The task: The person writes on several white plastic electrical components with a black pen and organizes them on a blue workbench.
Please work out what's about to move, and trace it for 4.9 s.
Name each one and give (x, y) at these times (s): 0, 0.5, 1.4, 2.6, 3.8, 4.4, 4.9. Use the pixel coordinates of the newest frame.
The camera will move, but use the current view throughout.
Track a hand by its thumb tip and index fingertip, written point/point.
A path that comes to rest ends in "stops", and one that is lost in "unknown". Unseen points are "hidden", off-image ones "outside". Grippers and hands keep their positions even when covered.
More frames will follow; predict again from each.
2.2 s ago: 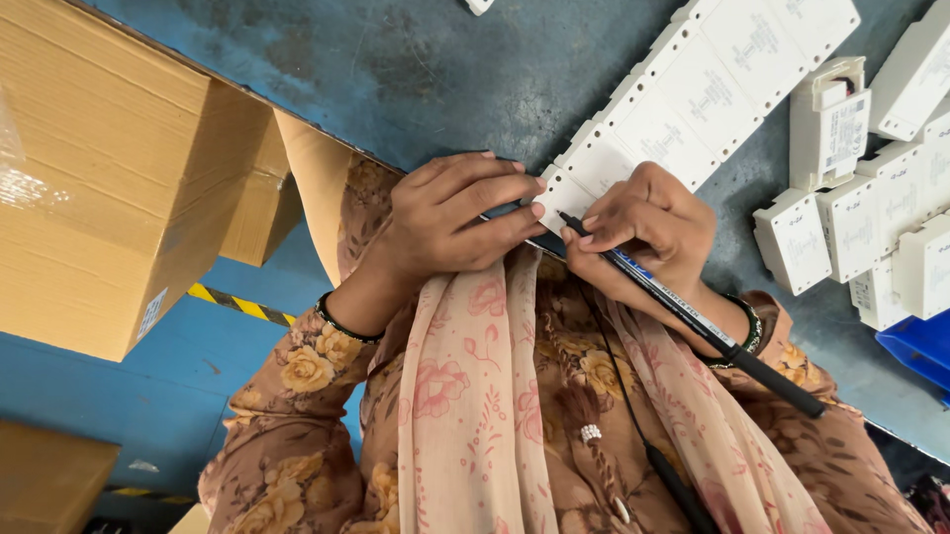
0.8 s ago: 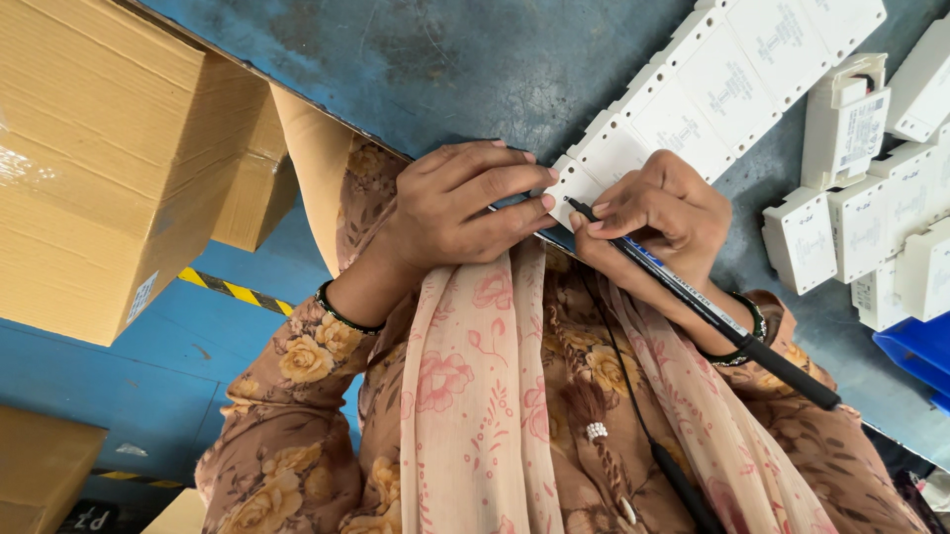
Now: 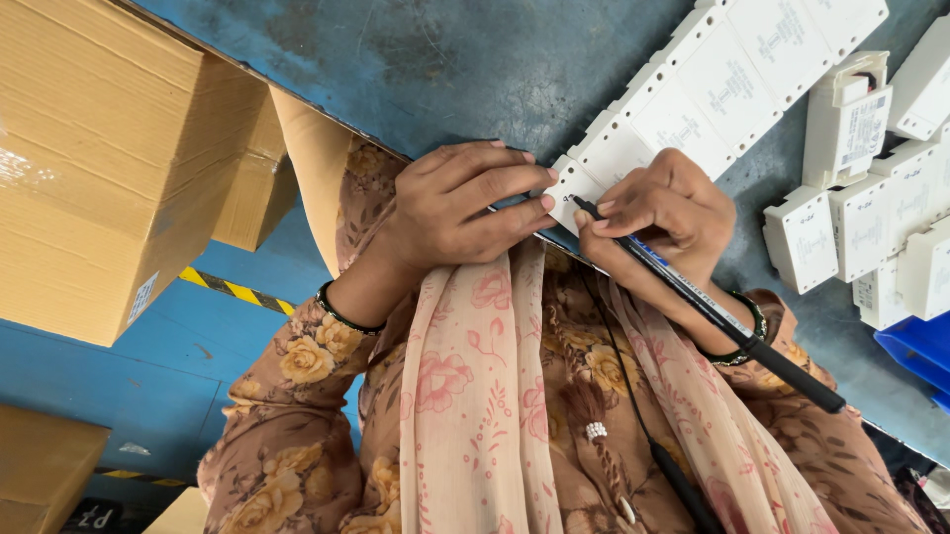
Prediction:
black marker pen: (708, 303) (704, 303) (712, 298) (732, 288) (734, 283) stops
row of white plastic components: (715, 92) (715, 92) (715, 92) (709, 119) stops
left hand: (545, 202)/(542, 199) (547, 200)/(540, 200) (549, 199)/(537, 199) (575, 240)/(571, 165) stops
right hand: (580, 221)/(607, 226) (580, 213)/(606, 222) (585, 208)/(611, 218) (602, 202)/(628, 205) (609, 196)/(633, 201) stops

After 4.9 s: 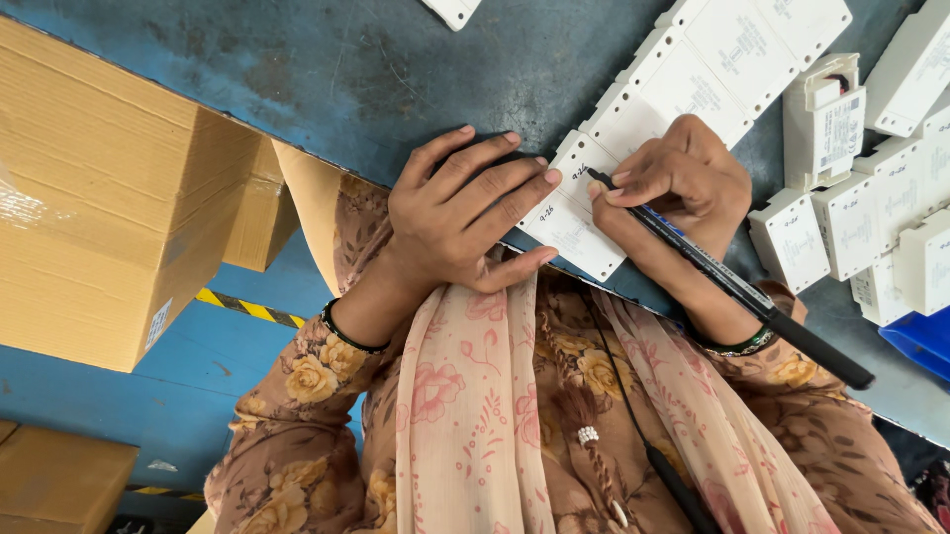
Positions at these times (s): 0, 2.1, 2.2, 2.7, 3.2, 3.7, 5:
black marker pen: (729, 276) (758, 244) (759, 243) (757, 240) (765, 239) (762, 243) (801, 205)
left hand: (558, 242)/(552, 170) (593, 249)/(588, 130) unknown
right hand: (597, 191)/(622, 198) (622, 158)/(650, 175) (622, 157)/(651, 173) (623, 152)/(652, 172) (627, 148)/(658, 169) (627, 151)/(657, 167) (651, 109)/(682, 126)

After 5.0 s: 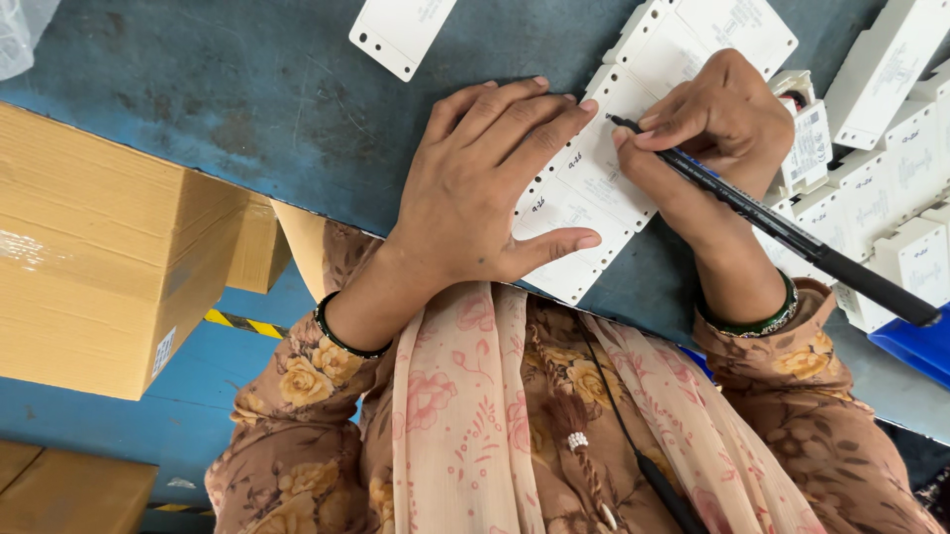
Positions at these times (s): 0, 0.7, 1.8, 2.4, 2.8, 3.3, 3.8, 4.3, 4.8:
black marker pen: (773, 218) (776, 221) (783, 219) (780, 216) (843, 156) (816, 148) stops
right hand: (621, 127)/(652, 143) (626, 126)/(658, 143) (632, 122)/(665, 143) (633, 120)/(665, 144) (691, 65)/(725, 79) (649, 82)/(682, 98) (649, 85)/(679, 101) (652, 82)/(685, 93) (658, 75)/(691, 93)

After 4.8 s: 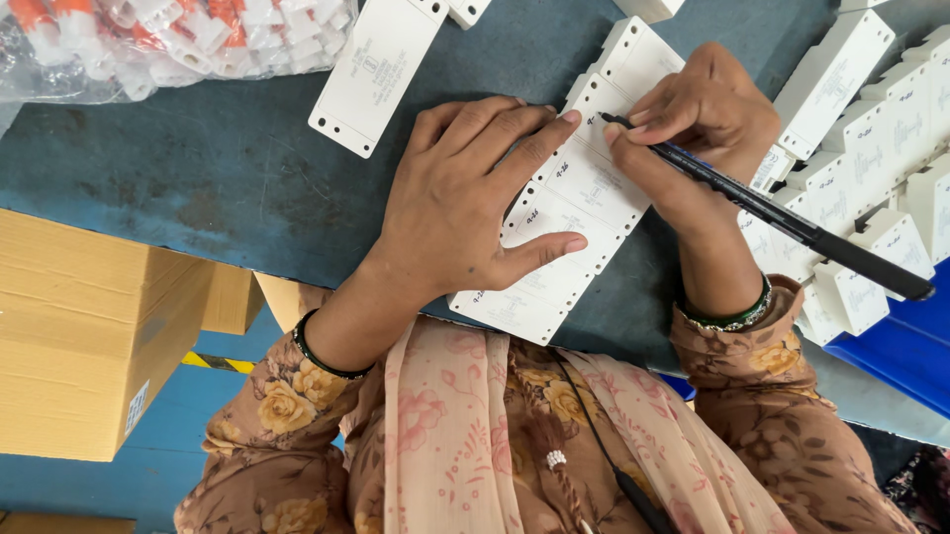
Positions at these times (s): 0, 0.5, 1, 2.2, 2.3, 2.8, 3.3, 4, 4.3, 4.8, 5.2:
black marker pen: (766, 203) (765, 204) (770, 201) (825, 163) (809, 144) (785, 241) (743, 230) (745, 231) (744, 230) (747, 230) (752, 225)
row of white plastic components: (574, 184) (574, 184) (574, 184) (572, 189) (570, 188) (544, 236) stops
left hand: (587, 244)/(569, 116) (587, 246)/(568, 117) (587, 247)/(568, 119) (629, 206)/(614, 44) (626, 202)/(606, 49) (592, 248)/(578, 120) (592, 246)/(583, 124) stops
right hand: (615, 129)/(647, 147) (609, 130)/(642, 146) (616, 128)/(648, 149) (668, 47)/(698, 66) (663, 59)/(693, 75) (633, 158)/(665, 175) (610, 156)/(643, 168) (612, 154)/(644, 169) (613, 153)/(645, 168) (615, 150)/(647, 167) (619, 146)/(648, 161)

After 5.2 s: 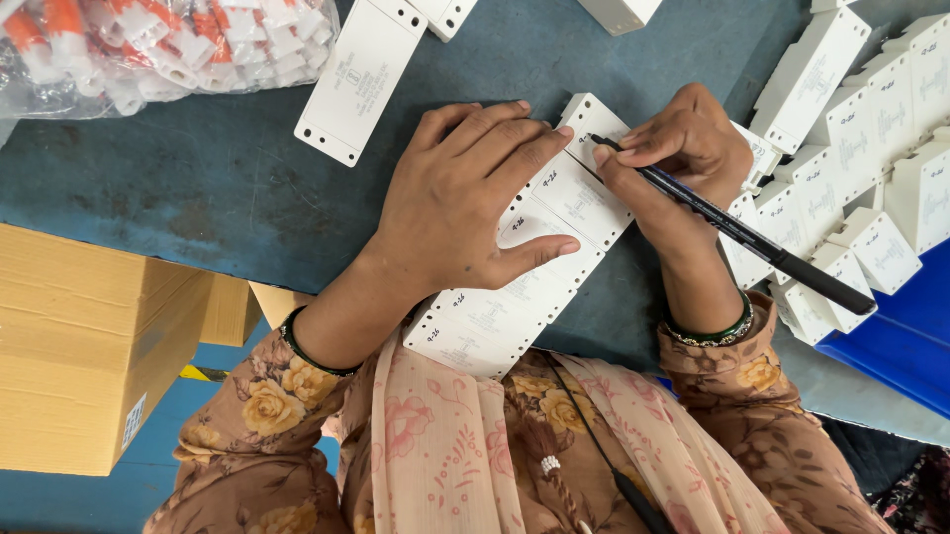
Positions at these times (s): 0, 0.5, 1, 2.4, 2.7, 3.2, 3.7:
black marker pen: (732, 221) (732, 224) (728, 223) (675, 222) (712, 230) (852, 190) (949, 108)
row of white plastic components: (528, 239) (528, 239) (528, 239) (591, 222) (636, 221) (820, 166) (912, 168)
left hand: (579, 243)/(564, 131) (579, 244)/(565, 132) (579, 249)/(564, 135) (483, 332)/(479, 255) (512, 318)/(511, 254) (613, 268)/(650, 191) (773, 241)/(829, 153)
right hand: (602, 150)/(630, 163) (602, 151)/(629, 166) (602, 145)/(629, 161) (667, 137)/(674, 71) (717, 125)/(716, 66) (946, 45)/(936, 21) outside

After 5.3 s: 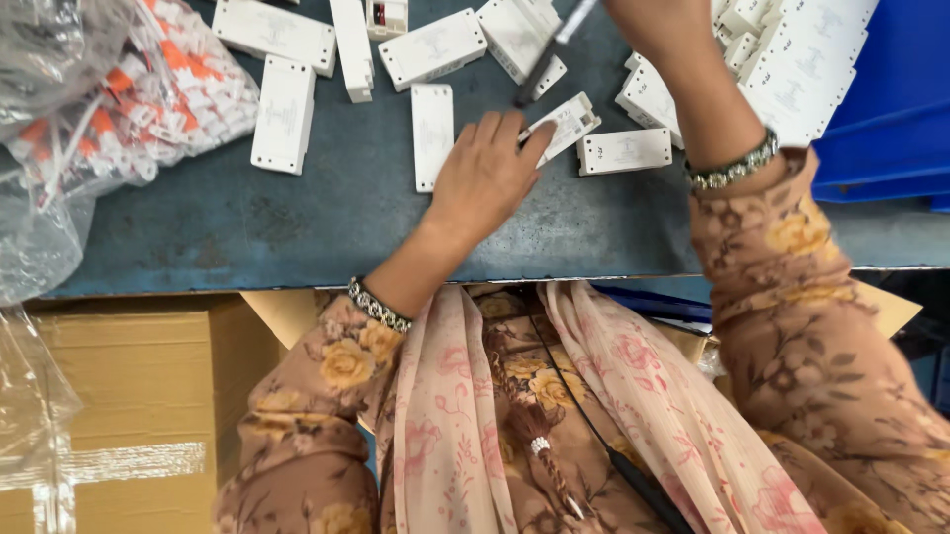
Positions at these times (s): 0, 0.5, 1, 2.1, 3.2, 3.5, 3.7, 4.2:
black marker pen: hidden (607, 221) (586, 151) (582, 128) hidden hidden hidden outside
white component with barcode label: (561, 126) (523, 164) (492, 214) (495, 227) stops
white rectangular component: (432, 136) (421, 100) (482, 185) stops
white rectangular component: (432, 49) (432, 49) (432, 49) (505, 81) (480, 91) stops
white component with red terminal: (386, 15) (386, 15) (386, 15) (386, 15) (386, 15) (386, 15) (386, 15) (397, 62)
left hand: (543, 187)/(557, 122) (463, 140)/(453, 106) (487, 241)/(478, 179) (505, 128)/(513, 78) (442, 105)/(433, 52) (435, 105)/(427, 58) (422, 127)/(411, 83) (433, 187)/(405, 126)

